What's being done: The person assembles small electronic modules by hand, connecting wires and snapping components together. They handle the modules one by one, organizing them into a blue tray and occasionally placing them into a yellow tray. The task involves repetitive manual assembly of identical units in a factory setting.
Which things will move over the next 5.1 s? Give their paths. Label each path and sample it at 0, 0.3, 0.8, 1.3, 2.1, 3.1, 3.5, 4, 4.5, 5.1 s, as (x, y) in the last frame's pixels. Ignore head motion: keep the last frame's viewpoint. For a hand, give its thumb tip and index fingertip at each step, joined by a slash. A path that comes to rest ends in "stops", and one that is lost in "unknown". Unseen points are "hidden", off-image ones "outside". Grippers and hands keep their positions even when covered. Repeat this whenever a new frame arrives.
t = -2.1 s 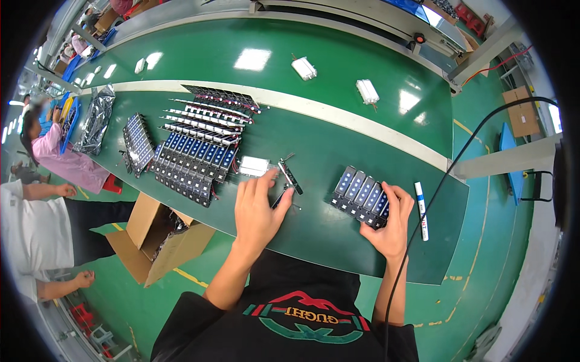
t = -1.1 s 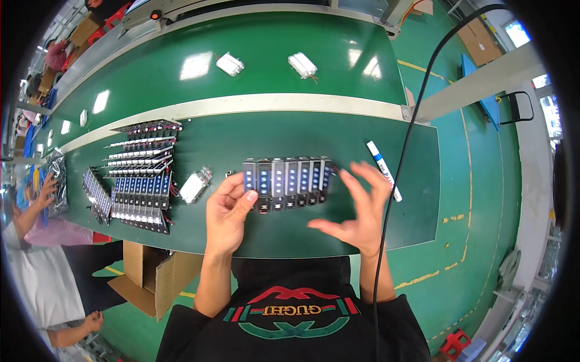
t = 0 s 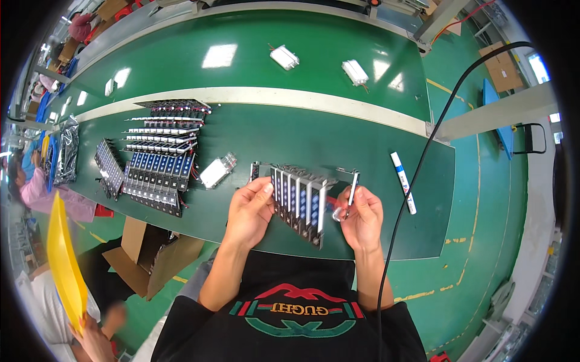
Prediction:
black LED circuit board panel: (298, 203) (299, 186) (297, 194) (308, 229) (297, 226) (295, 219) (294, 234) (294, 226) (296, 212) (286, 202)
small black LED module: (352, 192) (345, 190) hidden hidden (308, 186) stops
left hand: (267, 187)/(281, 182) (258, 185)/(271, 178) (251, 193)/(265, 184) (311, 231)/(299, 206) (309, 228)/(296, 204) (304, 228)/(295, 180) (302, 251)/(308, 199) (296, 237)/(286, 180) (281, 213)/(262, 171) (277, 205)/(255, 173)
right hand: (363, 189)/(347, 196) (346, 193)/(344, 193) (338, 200)/(334, 204) (329, 229)/(331, 227) (324, 219)/(321, 216) (317, 215)/(314, 210) (314, 246)/(316, 231) (313, 231)/(315, 227) (328, 214)/(331, 214) (347, 197)/(343, 198)

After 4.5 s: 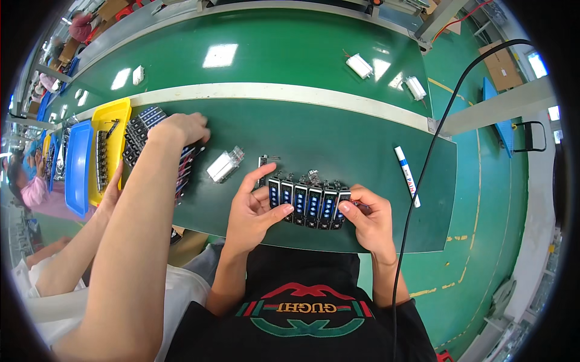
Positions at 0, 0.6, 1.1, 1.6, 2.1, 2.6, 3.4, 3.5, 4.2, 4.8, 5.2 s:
black LED circuit board panel: (308, 204) (298, 194) (331, 213) (374, 189) (374, 189) (374, 189) (369, 198) (369, 199) (360, 195) (335, 194) (292, 188)
small black LED module: hidden (344, 194) (368, 188) (367, 205) (324, 202) (274, 185) stops
small black LED module: hidden (355, 197) (379, 193) (380, 209) (338, 205) (303, 195) hidden hidden hidden hidden hidden
left hand: (293, 204)/(274, 164) (289, 197)/(268, 164) (324, 214)/(315, 183) (354, 205)/(355, 179) (328, 206)/(325, 178) (275, 192)/(272, 174) (341, 205)/(337, 175) (339, 202)/(336, 177) (303, 194)/(301, 178) (311, 206)/(308, 198) (274, 194)/(272, 186)
right hand: (338, 207)/(341, 207) (356, 191)/(352, 192) (381, 191)/(382, 192) (380, 207)/(380, 204) (339, 205)/(340, 198) (305, 204)/(311, 192) (367, 211)/(367, 211) (368, 211)/(367, 211) (357, 206)/(355, 203) (332, 210)/(334, 206) (333, 204)/(340, 200)

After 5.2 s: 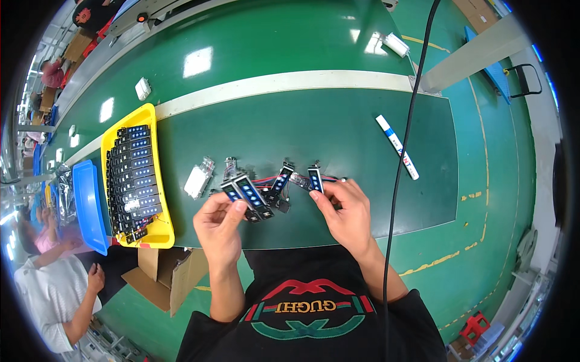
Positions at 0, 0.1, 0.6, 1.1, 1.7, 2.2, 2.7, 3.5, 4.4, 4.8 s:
black LED circuit board panel: (246, 196) (245, 196) (281, 211) hidden hidden hidden hidden hidden hidden hidden
blue plastic tray: (90, 207) (90, 207) (90, 207) (90, 207) (90, 207) (90, 207) (90, 207) (222, 166) (274, 179) (249, 172)
left hand: (243, 202)/(240, 194) (242, 202)/(238, 194) (283, 220)/(281, 208) (247, 216)/(238, 212) (226, 203)/(212, 197) (250, 184)/(239, 176) (235, 174)/(223, 156) (211, 198)/(191, 174) (230, 245)/(205, 225) (197, 210)/(180, 195)
right hand: (314, 195)/(321, 188) (316, 190)/(325, 183) (294, 219)/(294, 213) (329, 191)/(333, 186) (299, 180)/(326, 159) (266, 185)/(289, 160) (252, 165)/(261, 143) (320, 152)/(332, 129) (404, 164)/(407, 153) (358, 168)/(363, 154)

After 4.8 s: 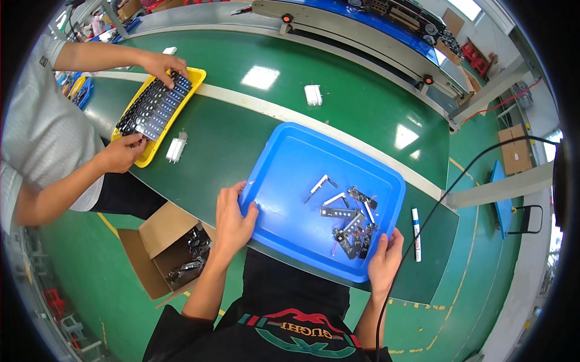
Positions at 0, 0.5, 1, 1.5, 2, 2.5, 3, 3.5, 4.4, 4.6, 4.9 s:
small black LED module: hidden hidden hidden (332, 214) (332, 214) (332, 214) (332, 219) (339, 223) (299, 225) stops
left hand: (252, 205)/(245, 184) (332, 231)/(352, 211) (331, 225)/(348, 198) (318, 208)/(335, 187) (322, 243)/(327, 215) (320, 227)/(324, 204) (313, 214)/(314, 201) (320, 234)/(320, 205) (189, 208)/(184, 201) (168, 190)/(156, 183) (148, 160)/(137, 163)
right hand: (386, 237)/(391, 230) (363, 236)/(373, 225) (343, 232)/(354, 214) (353, 241)/(358, 230) (351, 241)/(355, 230) (346, 238)/(353, 223) (334, 236)/(343, 224) (344, 237)/(349, 230) (353, 236)/(361, 223) stops

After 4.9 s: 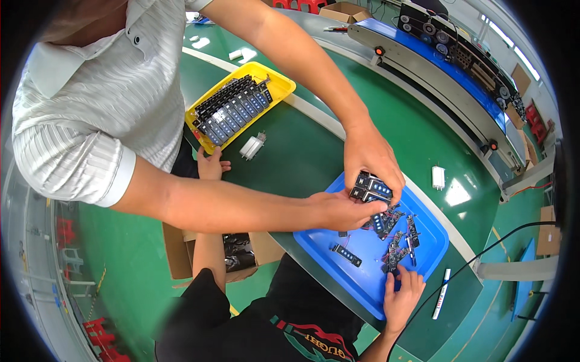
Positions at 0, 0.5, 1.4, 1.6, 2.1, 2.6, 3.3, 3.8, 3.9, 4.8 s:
black LED circuit board panel: (234, 113) (240, 108) (233, 152) (245, 244) (335, 297) (372, 291) (360, 282) stops
left hand: (219, 147)/(205, 145) (227, 122)/(211, 113) (229, 185)/(209, 163) (244, 258)/(222, 230) (305, 302)/(300, 271) (371, 293)/(373, 267) (376, 273)/(378, 260) (374, 275)/(373, 264) (371, 277)/(376, 255) (369, 282)/(369, 276)
right hand: (392, 277)/(400, 268) (394, 276)/(402, 267) (396, 276)/(407, 267) (389, 286)/(398, 277) (366, 301)/(364, 299) (391, 293)/(390, 294) (387, 271)/(391, 271) (395, 260)/(392, 260) (385, 267)/(388, 264) (383, 269)/(381, 276)

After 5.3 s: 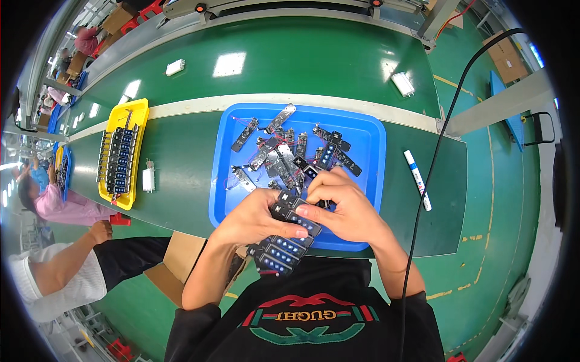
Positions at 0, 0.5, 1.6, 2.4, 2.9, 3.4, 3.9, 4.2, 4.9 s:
black LED circuit board panel: (283, 237) (297, 229) (288, 220) (286, 219) (292, 215) (288, 211) (304, 206) (306, 207) hidden
left hand: (306, 227)/(305, 218) (305, 218)/(302, 212) (301, 217)/(297, 212) (300, 221)/(292, 212) (302, 226)/(300, 217) (300, 222)/(296, 208) (311, 225)/(306, 216) (310, 222)/(308, 208) (288, 206)/(279, 174)
right hand: (302, 213)/(310, 208) (310, 193)/(308, 198) (311, 199)/(318, 184) (310, 197)/(311, 185) (305, 201)/(305, 208) (305, 211)/(311, 204) (313, 210)/(318, 215) (319, 198)/(318, 208) (324, 177)/(322, 163)

